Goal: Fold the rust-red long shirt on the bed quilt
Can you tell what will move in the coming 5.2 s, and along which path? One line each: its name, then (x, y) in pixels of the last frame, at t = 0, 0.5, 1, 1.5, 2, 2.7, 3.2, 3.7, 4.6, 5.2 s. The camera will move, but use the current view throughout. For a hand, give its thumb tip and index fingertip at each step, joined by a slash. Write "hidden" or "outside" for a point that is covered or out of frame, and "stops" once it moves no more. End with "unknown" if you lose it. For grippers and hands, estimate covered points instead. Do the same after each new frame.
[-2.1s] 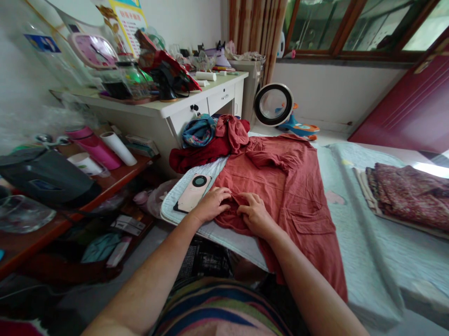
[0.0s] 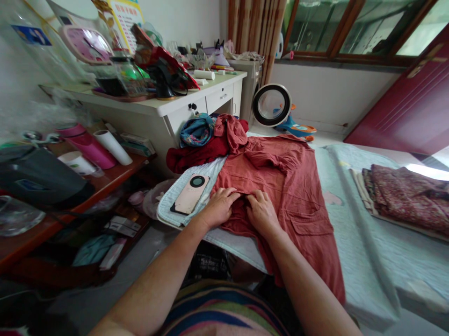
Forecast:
left hand: (230, 205)/(242, 195) (232, 204)/(241, 195) (234, 203)/(241, 198) (230, 202)/(234, 203) (231, 199)/(239, 200) (241, 200)/(248, 195) (234, 183)/(238, 185) (235, 180)/(238, 183) (235, 188)/(239, 189) (232, 191)/(236, 191)
right hand: (249, 205)/(243, 200) (245, 210)/(245, 213) (250, 207)/(243, 200) (253, 202)/(243, 198) (246, 197)/(242, 198) (247, 194)/(246, 197) (247, 193)/(247, 194) (248, 190)/(246, 193) (246, 193)/(242, 190) (245, 191)/(240, 187)

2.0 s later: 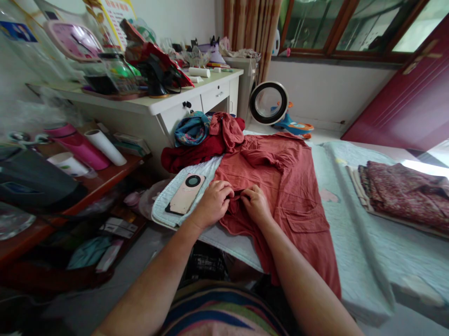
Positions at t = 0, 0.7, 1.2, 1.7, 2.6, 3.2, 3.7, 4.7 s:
left hand: (227, 199)/(234, 199) (237, 200)/(244, 194) (229, 182)/(234, 184) (230, 179)/(234, 182) (230, 187)/(234, 188) (228, 191)/(232, 191) (226, 190)/(230, 191) (222, 193)/(226, 197)
right hand: (242, 196)/(238, 197) (243, 193)/(242, 196) (243, 192)/(243, 193) (244, 189)/(243, 192) (242, 192)/(238, 189) (241, 190)/(236, 186) (239, 191)/(237, 190) (238, 196)/(234, 195)

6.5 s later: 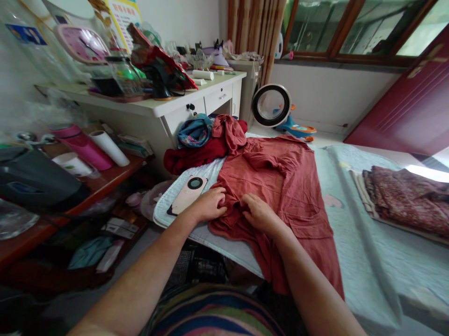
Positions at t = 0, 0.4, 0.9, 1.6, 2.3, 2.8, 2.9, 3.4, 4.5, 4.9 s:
left hand: (224, 208)/(220, 208) (227, 213)/(225, 205) (210, 213)/(225, 202) (212, 202)/(214, 203) (203, 212)/(209, 219) (210, 214)/(214, 210) (209, 215)/(215, 210) (210, 210)/(214, 210) (187, 229)/(192, 226) (225, 206)/(233, 202)
right hand: (246, 212)/(240, 208) (249, 210)/(241, 213) (241, 221)/(236, 223) (236, 229)/(227, 219) (232, 232)/(230, 226) (236, 226)/(232, 228) (236, 226)/(232, 228) (236, 226)/(233, 228) (232, 226)/(226, 215) (223, 238)/(224, 214)

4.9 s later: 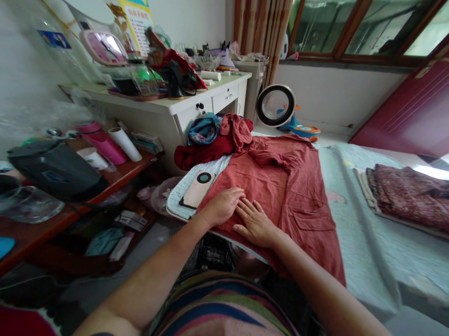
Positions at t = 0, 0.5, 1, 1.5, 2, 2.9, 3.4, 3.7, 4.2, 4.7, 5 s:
left hand: (234, 198)/(241, 195) (234, 212)/(238, 192) (237, 210)/(237, 192) (234, 214)/(229, 191) (218, 213)/(217, 209) (233, 201)/(230, 185) (232, 191)/(237, 182) (236, 198)/(234, 183) (247, 206)/(244, 186) (247, 214)/(239, 189) (242, 192)/(242, 181)
right hand: (232, 227)/(232, 206) (241, 239)/(243, 235) (238, 243)/(239, 245) (241, 223)/(240, 205) (249, 215)/(248, 205) (243, 198)/(253, 183) (236, 202)/(240, 185) (239, 199)/(246, 184) (248, 198)/(244, 184) (243, 196)/(250, 181) (248, 193)/(248, 181)

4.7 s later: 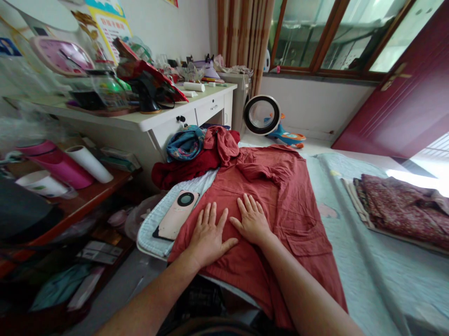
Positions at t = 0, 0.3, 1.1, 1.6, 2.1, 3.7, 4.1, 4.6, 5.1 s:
left hand: (235, 240)/(226, 210) (229, 214)/(229, 201) (232, 227)/(234, 207) (232, 215)/(233, 204) (257, 221)/(259, 206) (252, 163)/(253, 160) (249, 154)/(259, 156) (258, 159)/(262, 158) (262, 165)/(264, 159)
right hand: (230, 218)/(238, 200) (236, 215)/(235, 200) (244, 205)/(252, 191) (243, 207)/(240, 192) (280, 188)/(282, 181) (307, 176)/(292, 181) (297, 176)/(290, 171) (288, 167)/(285, 169) (288, 167)/(289, 162)

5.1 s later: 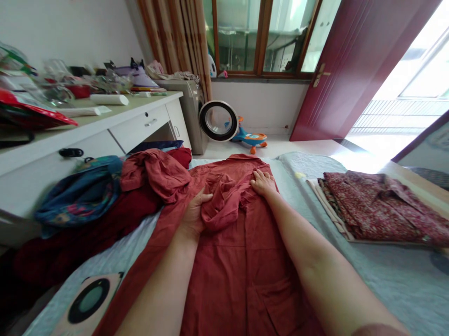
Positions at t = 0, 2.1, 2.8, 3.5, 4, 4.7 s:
rust-red long shirt: (226, 238) (226, 232) (228, 231) (227, 231) (224, 240) (226, 264)
left hand: (214, 196)/(218, 184) (253, 207)/(258, 207) (242, 207)/(247, 203) (242, 207)/(243, 205) (242, 205)/(246, 206) (247, 206)/(247, 205)
right hand: (252, 180)/(253, 172) (270, 167)/(264, 170) (265, 173)/(261, 164) (267, 174)/(265, 166) (265, 179)/(263, 174) (300, 272)/(288, 267)

